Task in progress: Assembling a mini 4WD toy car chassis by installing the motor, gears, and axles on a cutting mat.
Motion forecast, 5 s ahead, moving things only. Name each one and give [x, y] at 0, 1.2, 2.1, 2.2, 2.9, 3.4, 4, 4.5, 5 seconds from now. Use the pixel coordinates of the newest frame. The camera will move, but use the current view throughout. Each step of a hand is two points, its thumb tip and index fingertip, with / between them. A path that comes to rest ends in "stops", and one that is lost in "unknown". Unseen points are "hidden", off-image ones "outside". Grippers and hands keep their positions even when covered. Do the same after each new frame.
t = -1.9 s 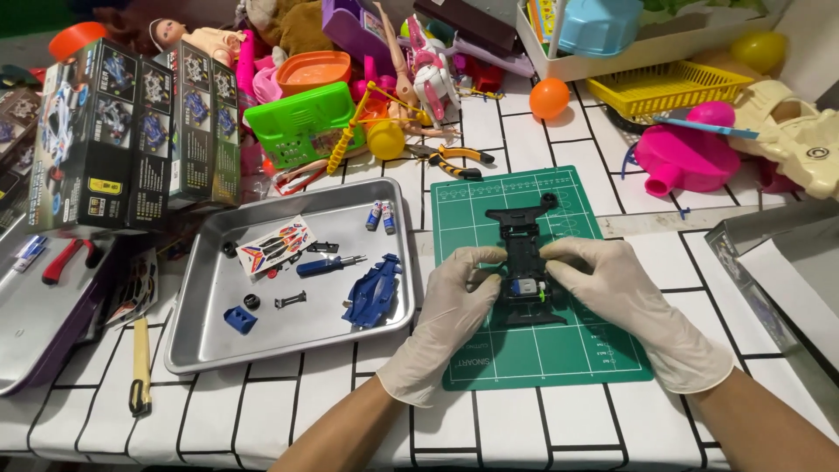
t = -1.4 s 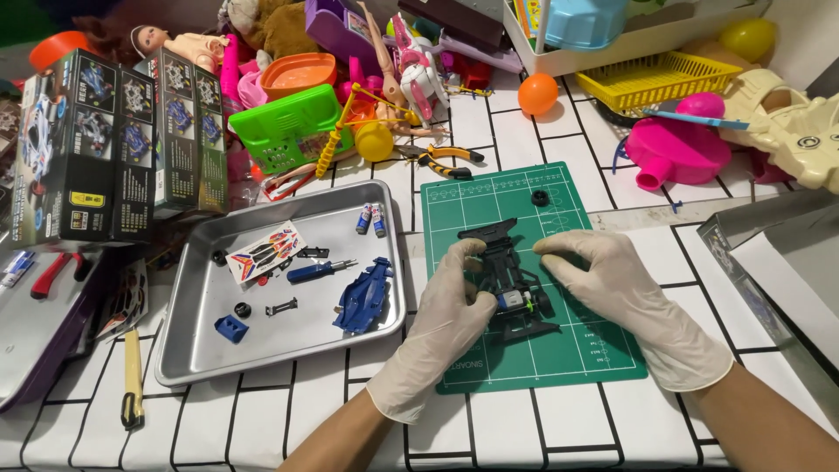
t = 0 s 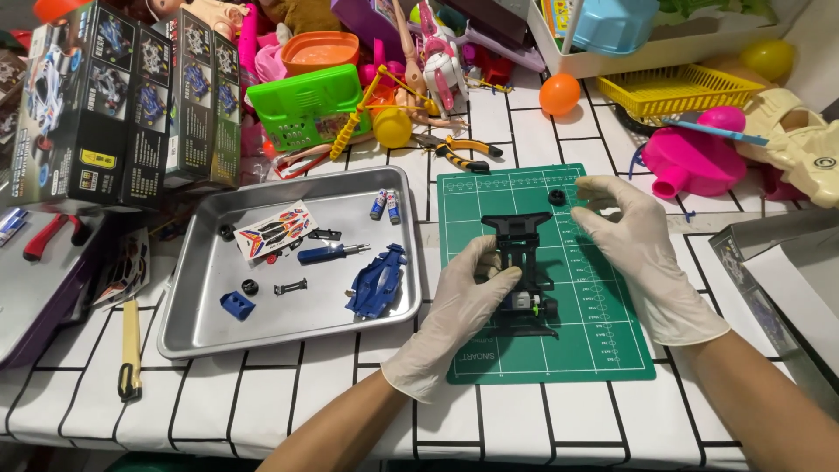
black toy car chassis: [520, 274] [520, 276] [511, 259] [510, 257] [508, 255] [509, 256] [520, 263] [524, 268] [525, 273]
left hand: [517, 271]/[507, 245] [513, 273]/[488, 229] [505, 261]/[484, 220] [503, 259]/[482, 219] [503, 255]/[488, 218] [501, 256]/[491, 219] [512, 265]/[495, 231] [508, 262]/[491, 221] [456, 242]/[458, 213]
right hand: [570, 213]/[578, 183] [597, 164]/[593, 147] [546, 295]/[509, 227] [543, 292]/[509, 228] [537, 274]/[512, 221] [538, 278]/[511, 229] [541, 242]/[531, 226] [537, 239]/[529, 232] [537, 240]/[535, 241]

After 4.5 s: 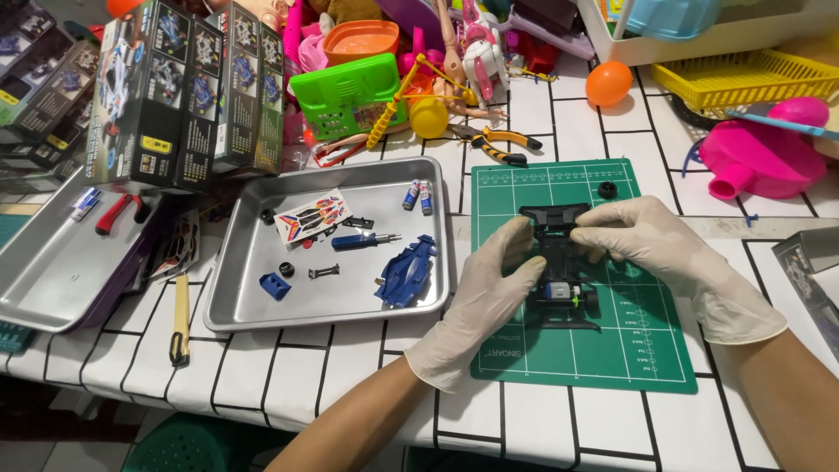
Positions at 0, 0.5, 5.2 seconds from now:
left hand: [541, 259]/[525, 216] [487, 237]/[491, 206] [363, 229]/[365, 226]
right hand: [574, 237]/[566, 229] [574, 238]/[571, 239] [648, 281]/[634, 266]

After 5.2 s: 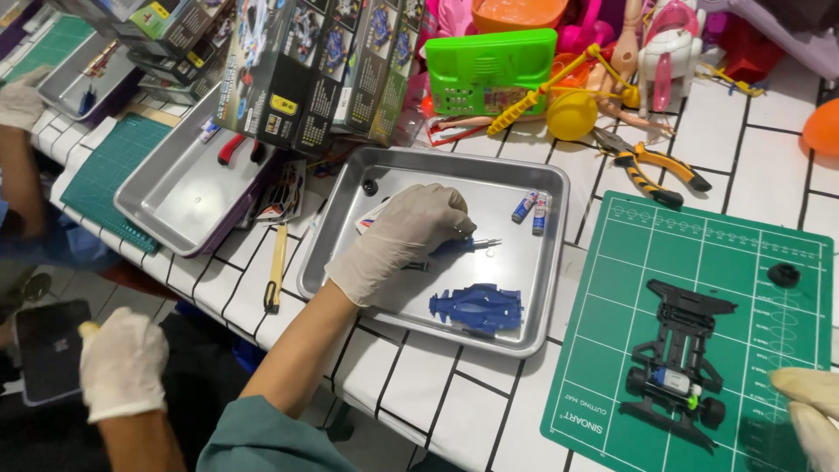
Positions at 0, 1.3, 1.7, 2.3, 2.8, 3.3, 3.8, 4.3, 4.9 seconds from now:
left hand: [464, 237]/[467, 234] [705, 341]/[710, 327] [703, 335]/[712, 309] [673, 350]/[687, 288] [677, 352]/[683, 304] [687, 354]/[694, 312] stops
right hand: [792, 402]/[778, 375] [720, 356]/[733, 347] [724, 339]/[732, 330] [707, 328]/[691, 312] [702, 320]/[691, 323] [722, 325]/[709, 319] [704, 324]/[695, 316] [704, 325]/[695, 317] [726, 320]/[720, 316]

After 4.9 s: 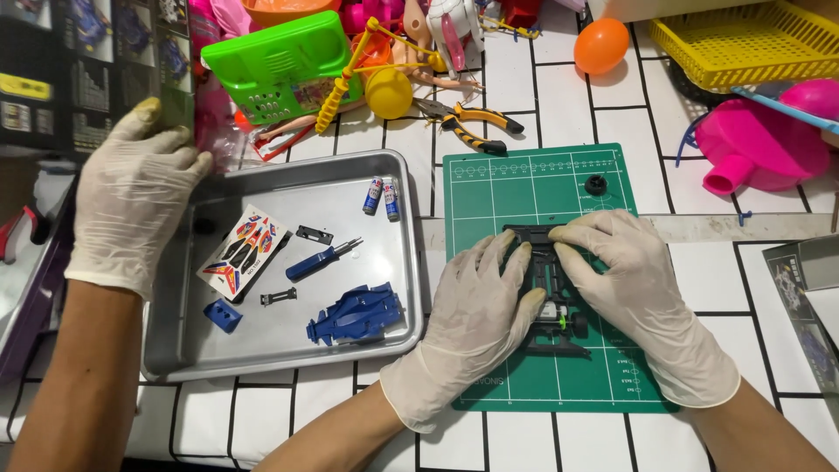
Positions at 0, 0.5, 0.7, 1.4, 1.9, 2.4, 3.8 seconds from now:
silver metal parts tray: [285, 266] [285, 266] [285, 266] [285, 266] [285, 266] [285, 266] [342, 283]
colorful sticker sheet: [244, 253] [244, 253] [244, 253] [253, 237] [256, 194] [376, 230] [405, 269]
left hand: [541, 288]/[530, 241] [539, 287]/[531, 245] [515, 266]/[500, 255] [236, 267]/[250, 220] [249, 212]/[265, 188] [402, 262]/[403, 224] [397, 388]/[407, 363]
right hand: [561, 241]/[554, 240] [586, 231]/[571, 221] [588, 236]/[576, 222] [603, 236]/[594, 212] [631, 234]/[622, 212] [624, 227]/[614, 208] [614, 302]/[617, 254]

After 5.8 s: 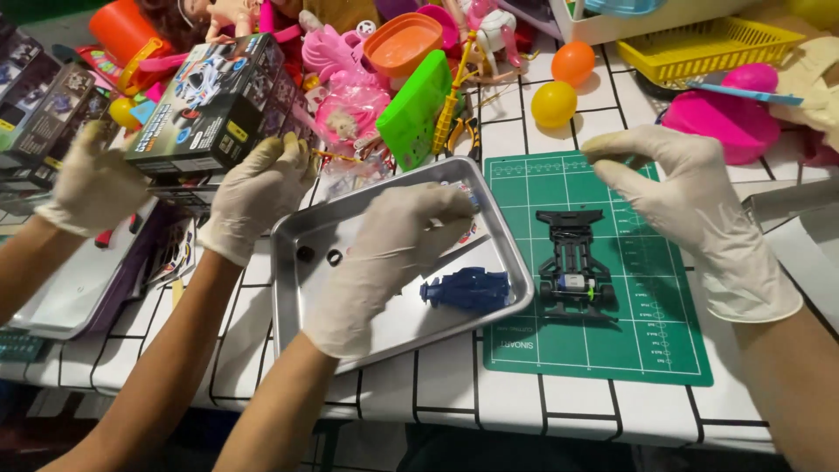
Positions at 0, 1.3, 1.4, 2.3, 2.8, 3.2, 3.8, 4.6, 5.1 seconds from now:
silver metal parts tray: [397, 262] [397, 264] [398, 265] [390, 279] [367, 269] stops
left hand: [307, 172]/[329, 171] [460, 170]/[444, 161] [451, 168]/[432, 157] [333, 182]/[323, 193] [448, 214]/[418, 200] [590, 331]/[567, 259] [585, 337]/[581, 270] [582, 328]/[581, 273] [584, 326]/[581, 272]
right hand: [599, 168]/[588, 147] [585, 205]/[579, 185] [585, 206]/[581, 184] [592, 207]/[583, 198] [594, 223]/[581, 211] [586, 223]/[575, 212] [572, 228]/[565, 216] [575, 228]/[565, 223] [573, 228]/[572, 223]

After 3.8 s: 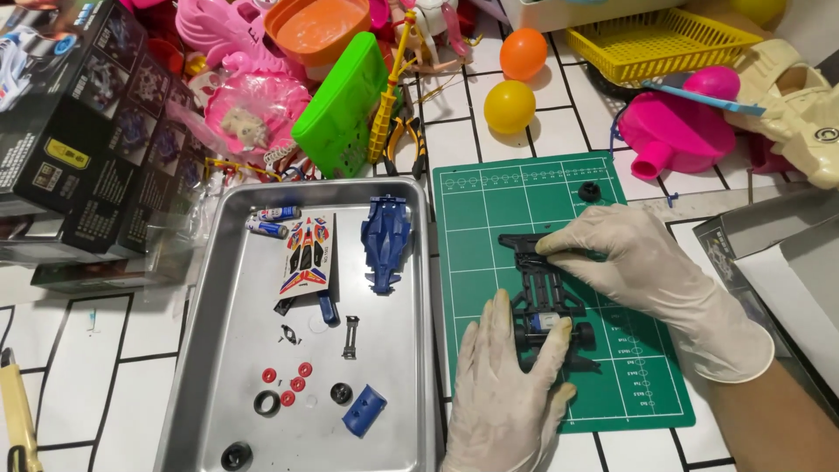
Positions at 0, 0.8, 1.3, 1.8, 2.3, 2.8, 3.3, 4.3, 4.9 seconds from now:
black toy car chassis: [544, 299] [545, 299] [544, 297] [544, 300] [543, 295] [537, 293] [539, 292] [541, 276] [533, 273]
left hand: [569, 389]/[565, 317] [569, 383]/[568, 325] [571, 381]/[569, 324] [568, 380]/[566, 326] [530, 393]/[516, 331] [539, 380]/[537, 325] [512, 165]/[507, 148] [524, 189]/[506, 209] [507, 200]/[502, 207]
right hand: [547, 261]/[538, 247] [547, 257]/[536, 251] [544, 256]/[543, 251] [542, 260]/[538, 250] [546, 264]/[538, 252] [544, 258]/[537, 248] [547, 257]/[535, 251] [549, 235]/[542, 234] [543, 237]/[536, 231]

